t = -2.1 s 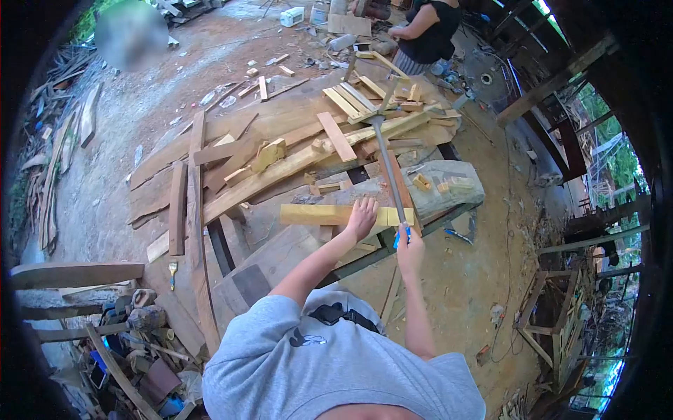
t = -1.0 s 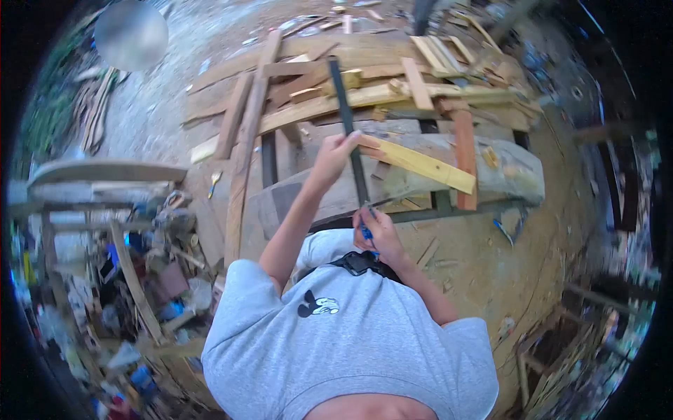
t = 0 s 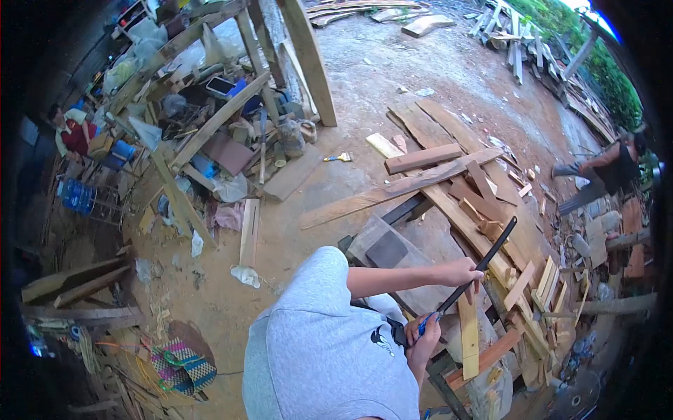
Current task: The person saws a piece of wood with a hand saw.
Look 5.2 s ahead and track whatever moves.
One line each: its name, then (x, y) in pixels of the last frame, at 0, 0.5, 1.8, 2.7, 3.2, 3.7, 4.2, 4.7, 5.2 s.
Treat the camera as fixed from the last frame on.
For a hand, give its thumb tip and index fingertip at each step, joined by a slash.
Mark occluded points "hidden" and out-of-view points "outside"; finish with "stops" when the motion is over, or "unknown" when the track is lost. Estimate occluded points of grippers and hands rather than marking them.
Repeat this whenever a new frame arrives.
light yellow wooden plank: (469, 332) (486, 335) (470, 328) (466, 323) (470, 324) (467, 327) (477, 326) stops
hand saw with blue handle: (470, 278) (481, 287) (475, 366) (462, 367) (455, 368) (466, 368) (475, 364) (463, 373) hidden
left hand: (482, 273)/(473, 286) (492, 289)/(482, 302) (464, 352)/(485, 346) (465, 344)/(479, 338) (468, 345)/(477, 339) (465, 346)/(467, 343) (469, 347)/(473, 339) (475, 345)/(480, 340) (475, 344)/(478, 338)
right hand: (438, 314)/(423, 323) (447, 322)/(429, 332) (449, 376)/(443, 374) (437, 377)/(430, 377) (428, 379)/(420, 379) (440, 379)/(433, 379) (447, 374)/(439, 375) (436, 384)/(427, 385) (434, 386)/(425, 384)

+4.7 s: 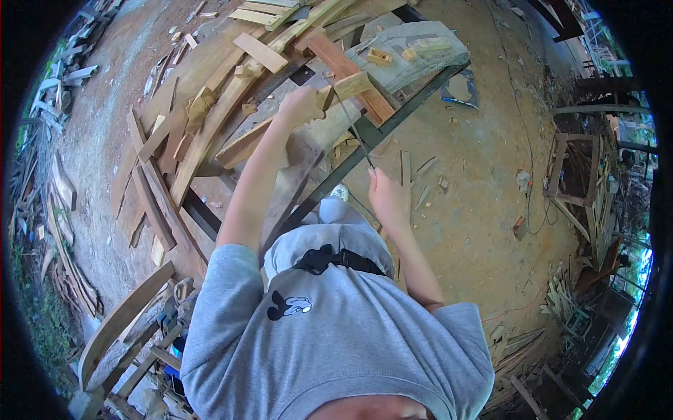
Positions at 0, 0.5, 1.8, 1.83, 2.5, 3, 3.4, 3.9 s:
light yellow wooden plank: (294, 117) (301, 111) (307, 126) (306, 125) (307, 125) (302, 125) stops
hand saw with blue handle: (356, 132) hidden (347, 116) (346, 116) (347, 113) (350, 121) (355, 135) (343, 111)
left hand: (321, 115)/(316, 107) (323, 110)/(316, 106) (335, 128)/(329, 101) (335, 128)/(328, 101) (333, 128)/(329, 100) (332, 126)/(325, 98) (334, 126)/(324, 104) (333, 124)/(323, 106)
right hand: (372, 173)/(376, 180) (376, 172)/(376, 179) (357, 157)/(359, 159) (357, 157)/(359, 159) (357, 156)/(357, 159) (353, 157)/(354, 162) (368, 173)/(371, 176) (356, 140)/(361, 146)

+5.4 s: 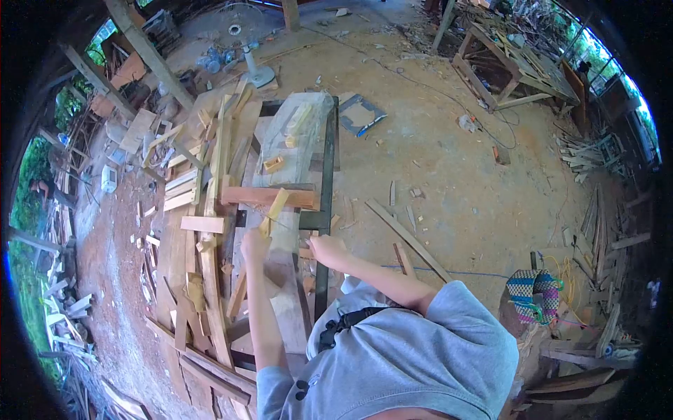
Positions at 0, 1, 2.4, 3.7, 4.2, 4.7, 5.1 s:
light yellow wooden plank: (258, 250) (262, 250) (263, 250) (261, 250) (259, 252) (260, 251) (270, 258)
hand saw with blue handle: (284, 227) (277, 220) (277, 219) (292, 225) (273, 217) stops
right hand: (309, 244)/(317, 250) (299, 237)/(304, 240) (291, 231)/(299, 236) (314, 239)/(325, 245) (294, 231)/(305, 237) (294, 232)/(304, 236) (303, 236)/(314, 239)

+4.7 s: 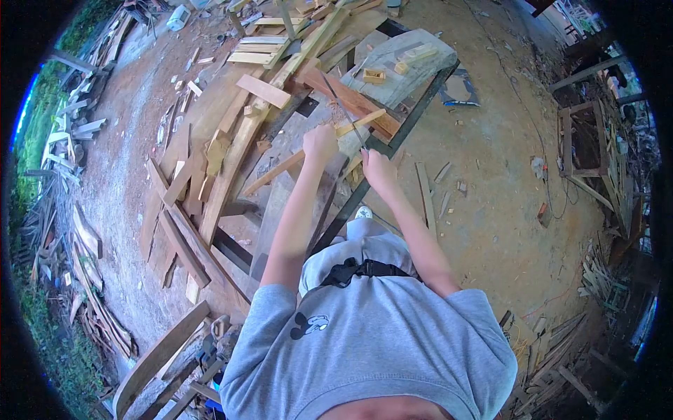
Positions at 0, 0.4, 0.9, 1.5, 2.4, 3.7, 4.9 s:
light yellow wooden plank: (314, 147) (319, 159) (320, 161) (320, 160) (319, 161) (319, 159) (317, 153)
hand saw with blue handle: (348, 119) (351, 122) (351, 125) (352, 128) (364, 145) (393, 168) (367, 142)
left hand: (330, 140)/(329, 138) (333, 143)/(331, 139) (334, 145)/(331, 138) (335, 143)/(331, 137) (334, 145)/(330, 138) (335, 145)/(331, 140) (344, 148)/(334, 131)
right hand: (363, 150)/(369, 160) (370, 159)/(376, 169) (372, 162)/(376, 172) (371, 158)/(378, 169) (383, 176)/(390, 184) (419, 200)/(427, 213) (385, 179)/(389, 186)

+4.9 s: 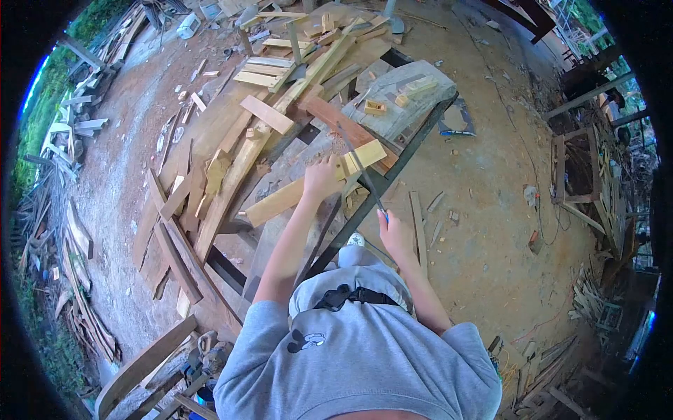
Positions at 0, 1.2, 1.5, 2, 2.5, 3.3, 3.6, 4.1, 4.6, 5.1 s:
hand saw with blue handle: (365, 175) (355, 168) (354, 161) (363, 175) (371, 190) (389, 211) (388, 212) (384, 204) (396, 232) (367, 169)
right hand: (380, 213)/(384, 219) (371, 200)/(376, 209) (369, 194)/(371, 203) (377, 207)/(381, 215) (387, 231)/(392, 238) (412, 250)/(418, 256) (411, 251)/(417, 257) (405, 244)/(409, 253) (408, 265)/(412, 268) (385, 209)/(387, 210)

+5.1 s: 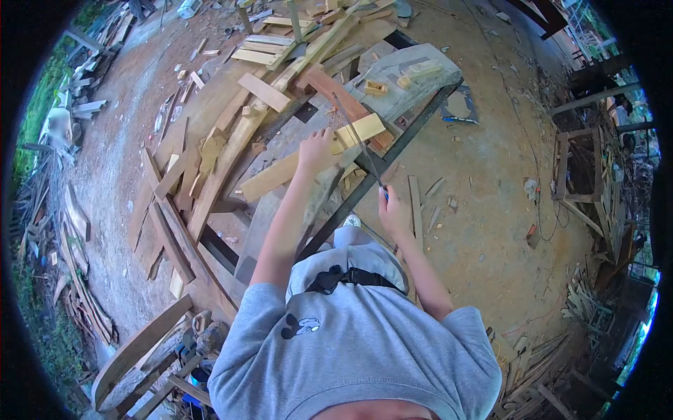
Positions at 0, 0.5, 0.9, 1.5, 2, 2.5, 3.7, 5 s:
hand saw with blue handle: (364, 150) (364, 161) (351, 137) (351, 138) (362, 157) (366, 160) (367, 164) (344, 126)
right hand: (381, 192)/(383, 193) (377, 198)/(379, 202) (368, 170)/(370, 175) (365, 165)/(367, 170) (379, 187)/(381, 193) (387, 200)/(389, 206) (384, 200)/(385, 206) (360, 151)/(365, 158)

